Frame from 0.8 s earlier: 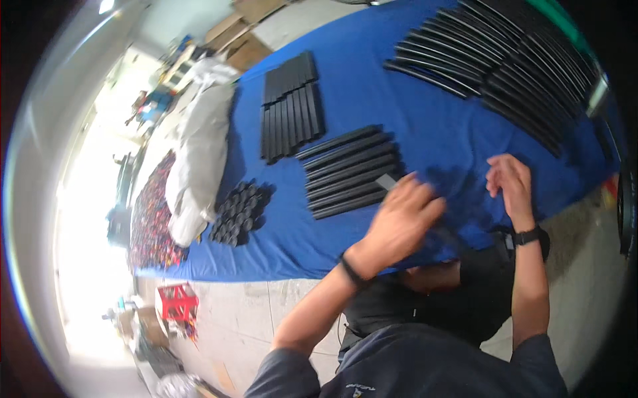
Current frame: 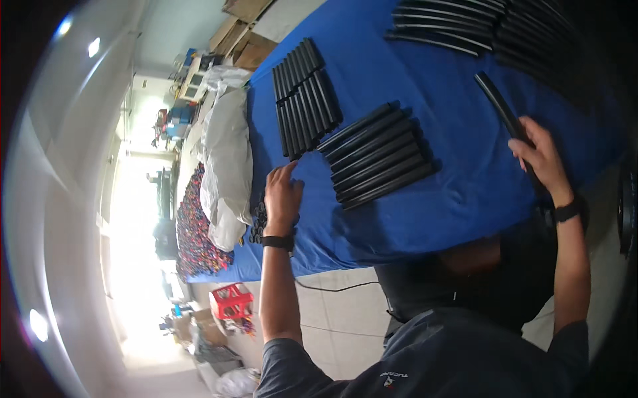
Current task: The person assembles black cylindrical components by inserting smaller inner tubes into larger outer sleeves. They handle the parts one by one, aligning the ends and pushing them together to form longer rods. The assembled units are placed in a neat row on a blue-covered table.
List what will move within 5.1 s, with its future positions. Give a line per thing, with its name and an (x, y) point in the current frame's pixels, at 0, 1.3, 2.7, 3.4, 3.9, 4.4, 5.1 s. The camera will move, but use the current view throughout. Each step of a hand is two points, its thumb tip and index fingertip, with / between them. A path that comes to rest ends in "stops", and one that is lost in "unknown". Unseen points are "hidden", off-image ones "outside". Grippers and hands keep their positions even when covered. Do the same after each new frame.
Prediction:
black plastic tube: (512, 124) (513, 169) (555, 172) (523, 171) (539, 201) (521, 236) (470, 251)
round black end cap: hidden (474, 182) hidden (473, 171) (474, 162) (454, 197) (441, 195)
left hand: (300, 179)/(296, 161) (487, 163)/(505, 138) (497, 183)/(515, 159) (487, 180)/(508, 152) (469, 144)/(489, 127) (434, 177)/(464, 175) (406, 170)/(446, 178)
right hand: (511, 141)/(513, 138) (519, 194)/(519, 167) (566, 175)/(558, 161) (531, 182)/(540, 162) (533, 233)/(528, 222) (524, 261)/(514, 254) (482, 278)/(465, 278)

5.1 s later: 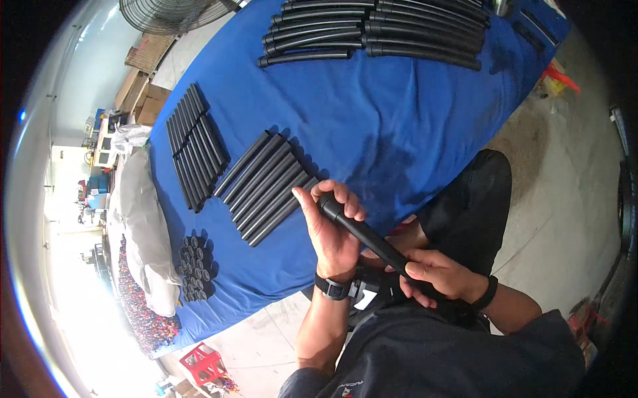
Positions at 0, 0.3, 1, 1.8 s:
black plastic tube: (381, 247) (381, 250) (395, 211) (394, 185)
round black end cap: (330, 205) (334, 213) (347, 172) (356, 141)
left hand: (288, 193)/(329, 187) (305, 192)/(334, 203) (302, 144)/(344, 144) (334, 116)/(359, 129)
right hand: (407, 266)/(390, 271) (403, 268)/(396, 279) (423, 239)/(413, 220) (413, 227)/(412, 205)

